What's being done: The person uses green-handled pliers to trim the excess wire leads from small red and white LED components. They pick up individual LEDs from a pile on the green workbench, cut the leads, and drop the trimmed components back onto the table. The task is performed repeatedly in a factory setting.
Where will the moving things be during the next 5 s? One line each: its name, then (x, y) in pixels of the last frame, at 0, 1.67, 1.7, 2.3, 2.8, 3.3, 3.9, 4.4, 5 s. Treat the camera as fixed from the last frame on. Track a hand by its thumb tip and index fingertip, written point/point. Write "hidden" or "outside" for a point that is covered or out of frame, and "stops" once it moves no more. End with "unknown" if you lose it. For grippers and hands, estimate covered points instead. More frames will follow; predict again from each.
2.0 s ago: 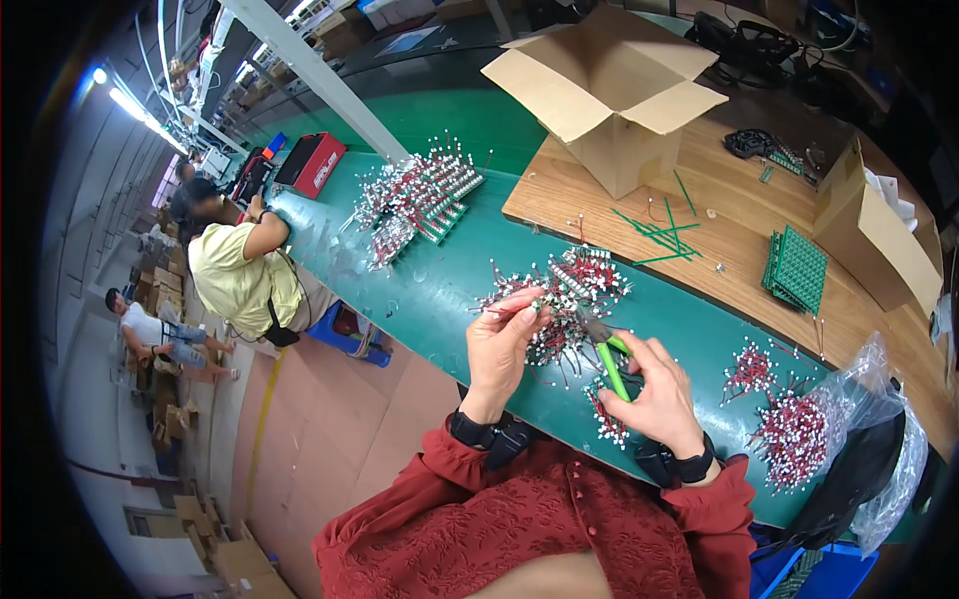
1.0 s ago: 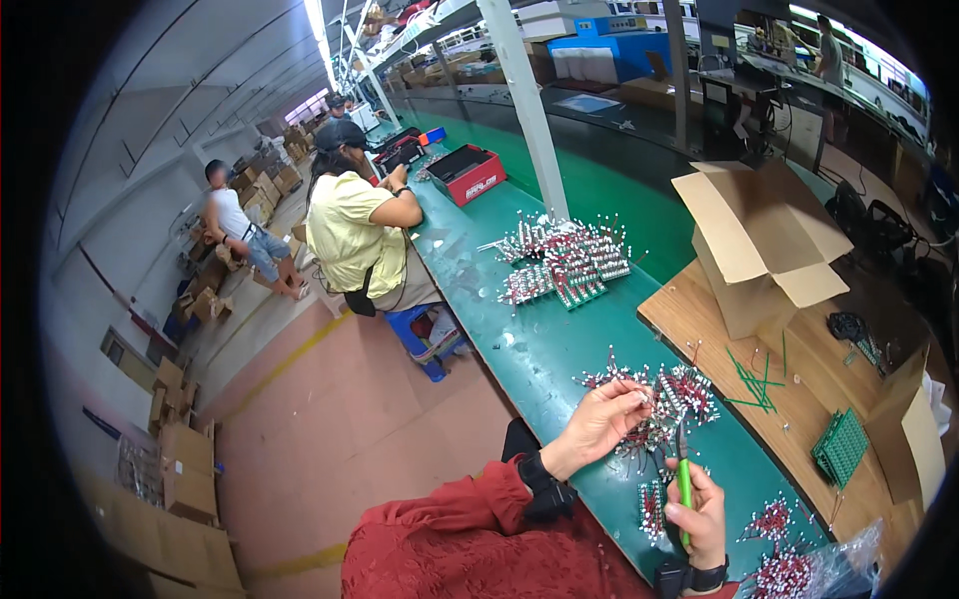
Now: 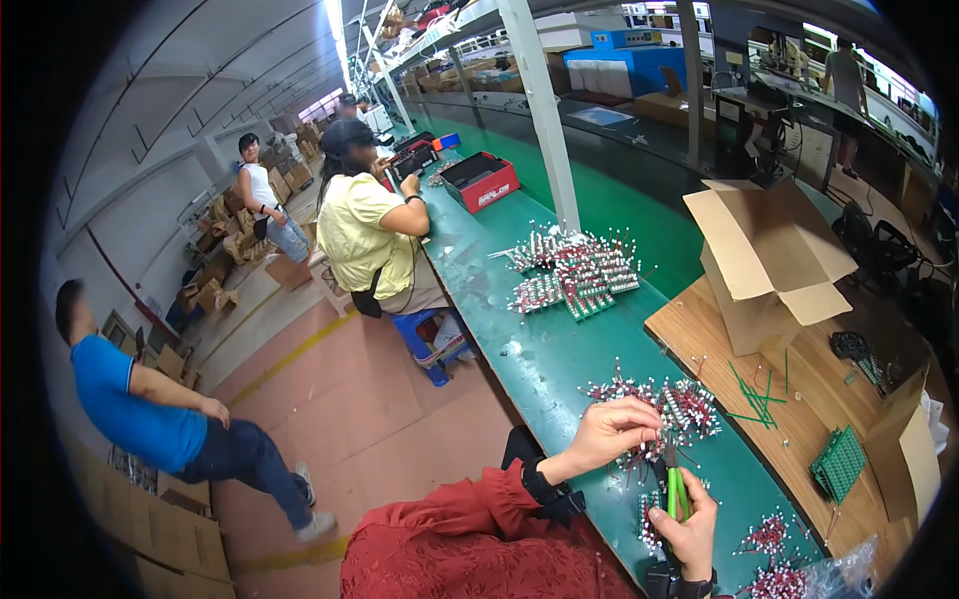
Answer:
green-handled pliers: (674, 473) (682, 471) (683, 472) (687, 478) (738, 460) (774, 464) (704, 467) (691, 467) (693, 472)
LED board strip with red wires: hidden hidden hidden hidden (686, 489) (696, 465) (663, 410) (656, 412) (658, 427)
left hand: (652, 433)/(659, 426) (631, 411)/(643, 392) (629, 412)/(642, 393) (651, 444)/(663, 431) (677, 491)/(687, 475) (685, 459)/(687, 454) (661, 418)/(663, 395) (668, 421)/(675, 409) (673, 441)/(681, 427)
right hand: (654, 512)/(677, 470) (669, 507)/(700, 466) (672, 506)/(704, 466) (672, 528)/(687, 476) (709, 499)/(738, 457) (738, 492)/(769, 455) (675, 508)/(710, 461) (664, 509)/(699, 461) (670, 512)/(699, 469)

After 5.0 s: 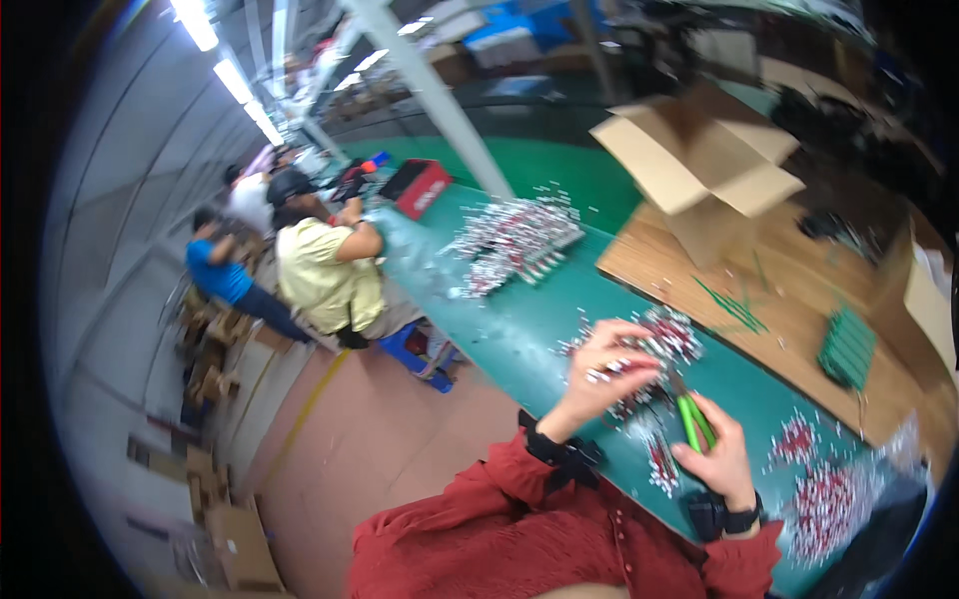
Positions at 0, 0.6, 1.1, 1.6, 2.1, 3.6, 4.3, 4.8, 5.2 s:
green-handled pliers: (685, 401) (679, 412) (701, 408) (679, 402) (674, 408) (675, 408) (669, 414) (676, 400) (671, 405)
LED board strip with red wires: (631, 367) (621, 373) (591, 355) (611, 361) (616, 369) (619, 366) (616, 367) (611, 360) (623, 368)
left hand: (652, 376)/(653, 360) (645, 381)/(642, 372) (613, 361)/(614, 356) (635, 367)/(634, 358) (638, 382)/(636, 371) (639, 374)/(639, 363) (632, 374)/(630, 364) (627, 364)/(629, 350) (640, 376)/(642, 364)
right hand: (675, 449)/(691, 396) (669, 458)/(679, 404) (699, 457)/(685, 407) (669, 452)/(684, 396) (665, 455)/(678, 402) (666, 457)/(680, 400) (668, 463)/(662, 416) (670, 449)/(689, 393) (662, 452)/(678, 398)

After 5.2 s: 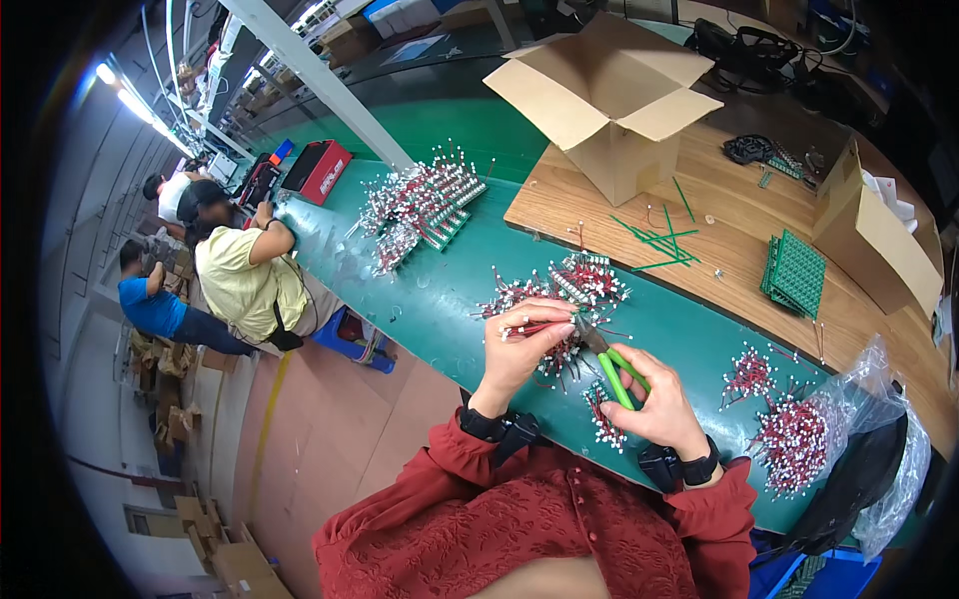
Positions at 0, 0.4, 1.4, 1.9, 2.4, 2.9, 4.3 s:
LED board strip with red wires: (545, 323) (524, 307) (528, 310) (553, 319) (550, 321) (542, 307) (551, 311)
left hand: (567, 330)/(566, 317) (538, 308)/(536, 298) (535, 308)/(537, 297) (568, 323)/(567, 312) (567, 325)/(566, 314) (550, 315)/(549, 301) (560, 317)/(554, 303)

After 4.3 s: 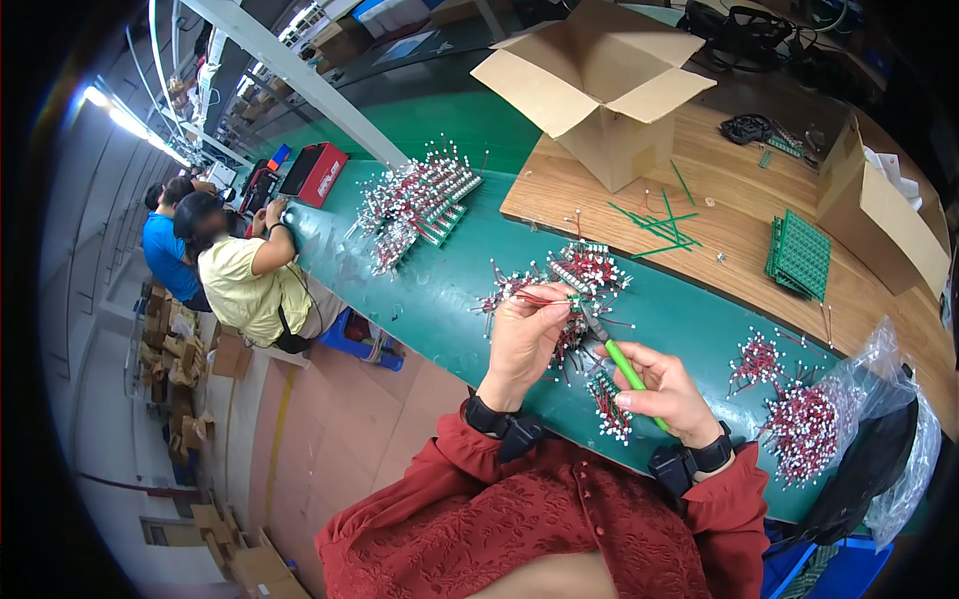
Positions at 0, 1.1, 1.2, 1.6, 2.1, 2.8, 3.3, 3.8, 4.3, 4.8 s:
LED board strip with red wires: (548, 302) (553, 309) (553, 310) (548, 309) (518, 295) (546, 299) (520, 295) (556, 308) (548, 315) (545, 325)
left hand: (558, 308)/(551, 295) (564, 315)/(560, 305) (565, 319)/(561, 309) (561, 318)/(554, 307) (519, 302)/(522, 291) (549, 299)/(553, 292) (530, 291)/(531, 284) (564, 312)/(563, 303) (558, 322)/(556, 314) (554, 326)/(546, 318)
right hand: (613, 399)/(601, 348) (610, 400)/(616, 339) (611, 399)/(615, 340) (615, 411)/(599, 355) (627, 380)/(640, 322) (616, 398)/(619, 333) (620, 393)/(628, 334) (612, 399)/(617, 338) (616, 412)/(596, 359) (617, 418)/(594, 359)

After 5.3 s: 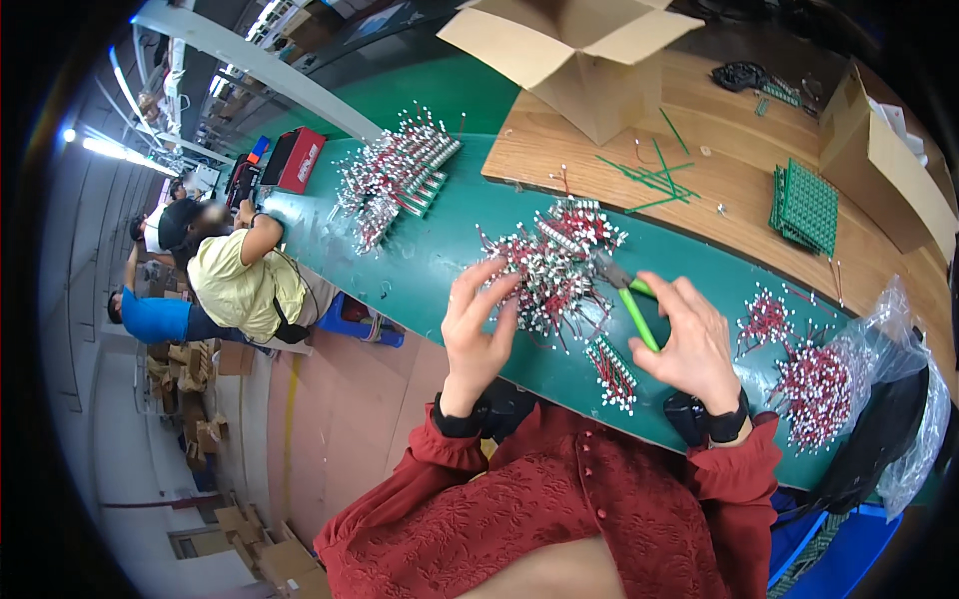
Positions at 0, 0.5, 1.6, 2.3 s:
green-handled pliers: (628, 289) (627, 292) (618, 286) (644, 266)
LED board strip with red wires: (613, 373) (609, 378) (592, 327) (609, 318)
left hand: (511, 304)/(514, 273) (590, 374)/(607, 359) (581, 311)/(588, 300) (586, 329)/(598, 308)
right hand: (643, 341)/(649, 280) (643, 343)/(644, 281) (621, 339)/(610, 288) (662, 308)/(626, 271)

